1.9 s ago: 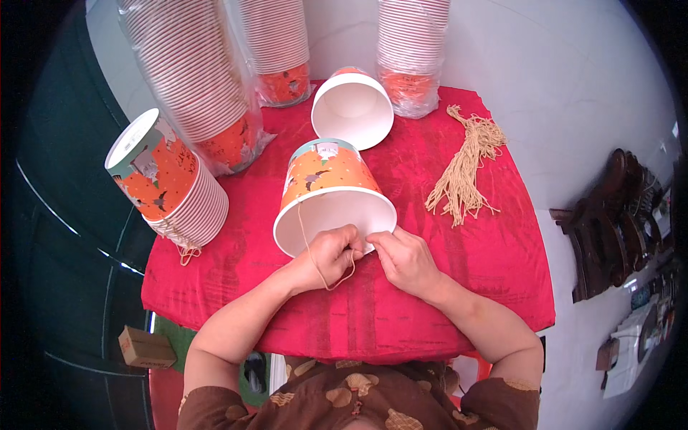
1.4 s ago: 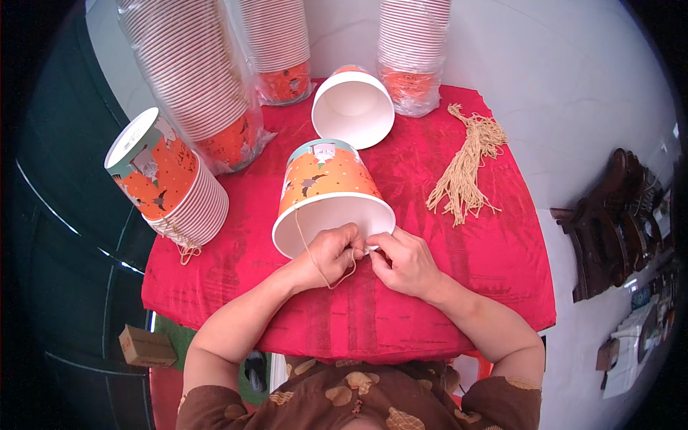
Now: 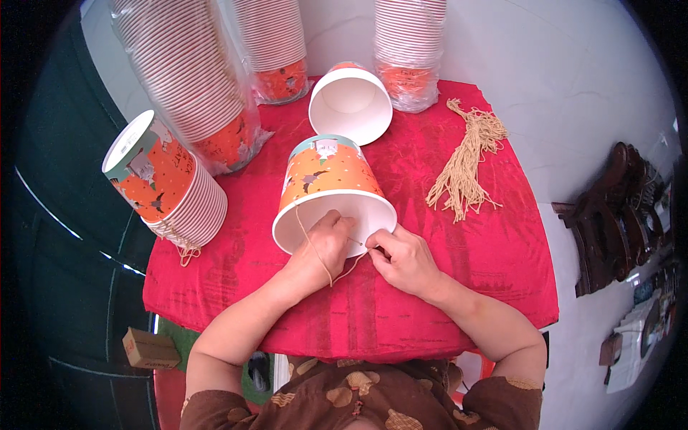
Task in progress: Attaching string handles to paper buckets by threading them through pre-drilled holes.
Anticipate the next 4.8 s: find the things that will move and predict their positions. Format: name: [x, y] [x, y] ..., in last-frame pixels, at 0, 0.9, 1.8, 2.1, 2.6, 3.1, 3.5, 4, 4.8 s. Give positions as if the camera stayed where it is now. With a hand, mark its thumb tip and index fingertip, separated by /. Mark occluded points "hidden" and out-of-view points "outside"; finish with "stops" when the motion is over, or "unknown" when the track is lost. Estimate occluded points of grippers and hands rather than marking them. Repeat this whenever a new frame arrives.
tan string handle: [329, 275] [336, 274] [328, 279] [334, 274] [347, 272] [343, 274] [338, 277] [339, 276] [336, 269]
left hand: [346, 239]/[353, 225] [357, 227]/[358, 242] [359, 243]/[361, 242] [361, 243]/[361, 242] [368, 254]/[365, 249] [362, 249]/[360, 248] [363, 250]/[361, 248] [364, 252]/[360, 249] [359, 246]/[355, 247]
right hand: [375, 251]/[374, 243] [377, 245]/[377, 240] [365, 270]/[366, 267] [372, 250]/[375, 250] [375, 246]/[377, 244] [372, 250]/[374, 242] [384, 236]/[381, 224] [377, 245]/[378, 236] [373, 251]/[372, 244]

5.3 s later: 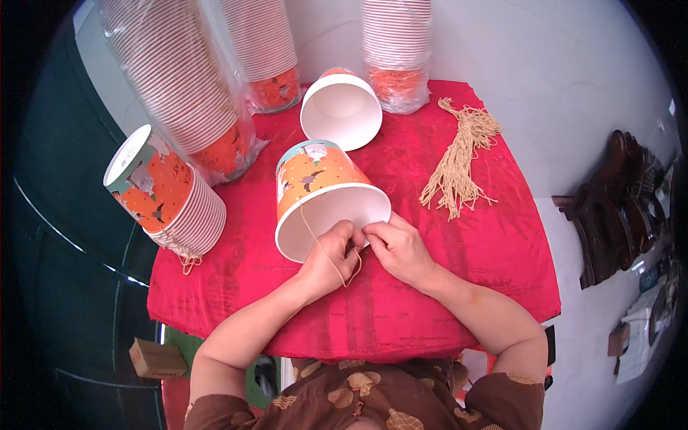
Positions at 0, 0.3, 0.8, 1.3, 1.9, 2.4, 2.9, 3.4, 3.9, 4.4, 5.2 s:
orange Halloween paper bucket: [328, 198] [329, 195] [328, 194] [326, 195] [314, 197] [320, 193] [324, 191] [329, 193] [324, 193] [314, 196] [316, 200]
tan string handle: [341, 276] [342, 275] [335, 273] [331, 274] [327, 260] [329, 261] [344, 242] [346, 244] [343, 244] [339, 243] [343, 268]
left hand: [356, 249]/[357, 244] [358, 242]/[360, 233] [351, 246]/[349, 238] [352, 243]/[345, 239] [340, 232]/[338, 233] [341, 234]/[338, 241] [351, 234]/[348, 237] [357, 248]/[352, 244] [353, 247]/[350, 241] [347, 240]/[344, 240] [358, 234]/[357, 241]
right hand: [372, 237]/[369, 230] [371, 236]/[368, 229] [372, 235]/[365, 224] [368, 245]/[369, 239] [368, 262]/[371, 260] [373, 254]/[378, 253] [374, 248]/[374, 247] [371, 247]/[370, 245] [360, 257]/[359, 246] [366, 261]/[371, 257] [364, 243]/[363, 225]

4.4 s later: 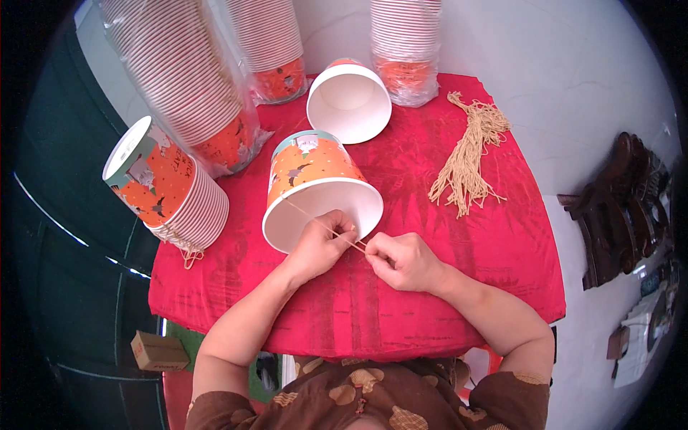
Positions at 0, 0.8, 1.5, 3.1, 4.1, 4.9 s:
tan string handle: [344, 239] [347, 265] [347, 264] [345, 245] stops
right hand: [372, 259]/[377, 255] [370, 239]/[369, 221] [378, 239]/[374, 232] [374, 236]/[379, 235] [370, 242]/[373, 239] [373, 243]/[376, 240]

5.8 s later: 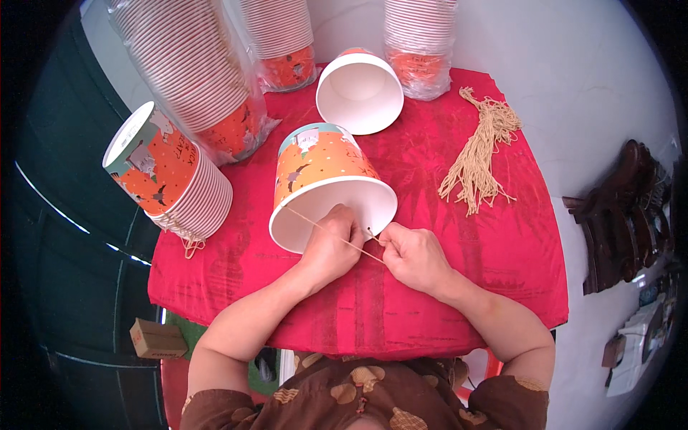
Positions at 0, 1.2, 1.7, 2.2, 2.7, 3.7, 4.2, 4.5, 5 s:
orange Halloween paper bucket: [330, 186] [403, 131] [360, 172] [368, 184] [408, 223] [346, 175] [359, 179] [366, 184] [332, 163]
tan string handle: [349, 243] [418, 203] [378, 245] hidden hidden [362, 237] [383, 242] [391, 245] [381, 233]
left hand: [355, 229]/[349, 230] [350, 242]/[364, 240] [289, 180]/[337, 171] [313, 213]/[339, 175] [386, 303]/[361, 205] [275, 167]/[328, 161] [316, 197]/[330, 169] [333, 204]/[334, 176] [347, 226]/[298, 176]
right hand: [392, 245]/[387, 240] [435, 180]/[429, 199] [418, 193]/[416, 201] [416, 201]/[418, 187] [412, 225]/[416, 196] [413, 206]/[409, 198] [389, 250]/[385, 206] [389, 253]/[379, 240] [388, 234]/[389, 244]

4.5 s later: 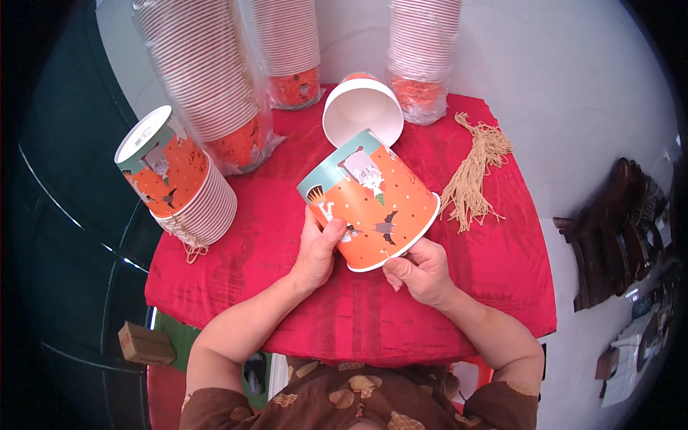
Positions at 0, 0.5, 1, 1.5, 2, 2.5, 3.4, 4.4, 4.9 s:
orange Halloween paper bucket: [369, 201] [338, 181] [346, 196] [329, 174] [361, 193] [366, 193] [354, 190] [334, 178] [339, 176]
tan string handle: [389, 257] [381, 246] [373, 236] [366, 227] [377, 264] [382, 261] [397, 230] [368, 242] [352, 249]
left hand: [338, 217]/[337, 193] [349, 239]/[305, 191] [353, 249]/[308, 194] [272, 182]/[310, 170] [300, 190]/[339, 185] [314, 191]/[344, 191] [296, 180]/[337, 184] [311, 194]/[314, 181] [339, 211]/[293, 176]
right hand: [388, 264]/[379, 252] [387, 247]/[387, 256] [392, 242]/[380, 249] [418, 214]/[413, 207] [407, 220]/[414, 225] [422, 208]/[430, 214] [431, 205]/[431, 197] [393, 239]/[396, 224] [382, 255]/[377, 245]

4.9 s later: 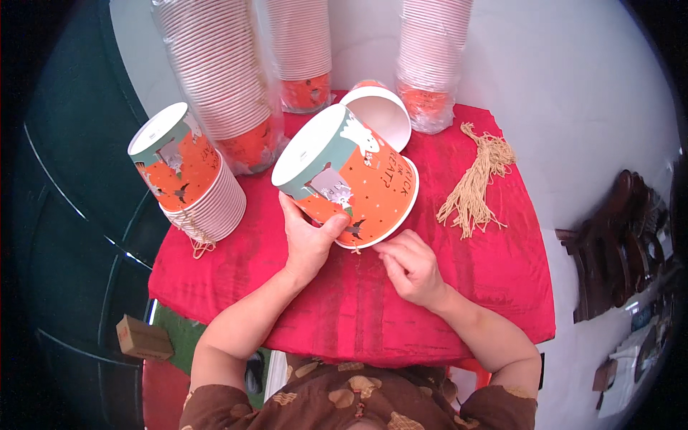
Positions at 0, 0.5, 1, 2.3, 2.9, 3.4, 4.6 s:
orange Halloween paper bucket: [347, 180] [239, 220] [85, 182] [170, 136] [174, 146] hidden [177, 153]
tan string handle: [357, 250] [276, 312] [115, 234] [189, 211] [193, 218] hidden [195, 223]
left hand: [346, 213]/[302, 178] [260, 301]/[214, 243] [84, 208]/[73, 206] [159, 155]/[139, 134] [174, 164]/[141, 146] unknown
right hand: [386, 257]/[381, 247] [398, 244]/[391, 240] [396, 246]/[386, 243] [392, 254]/[387, 251] stops

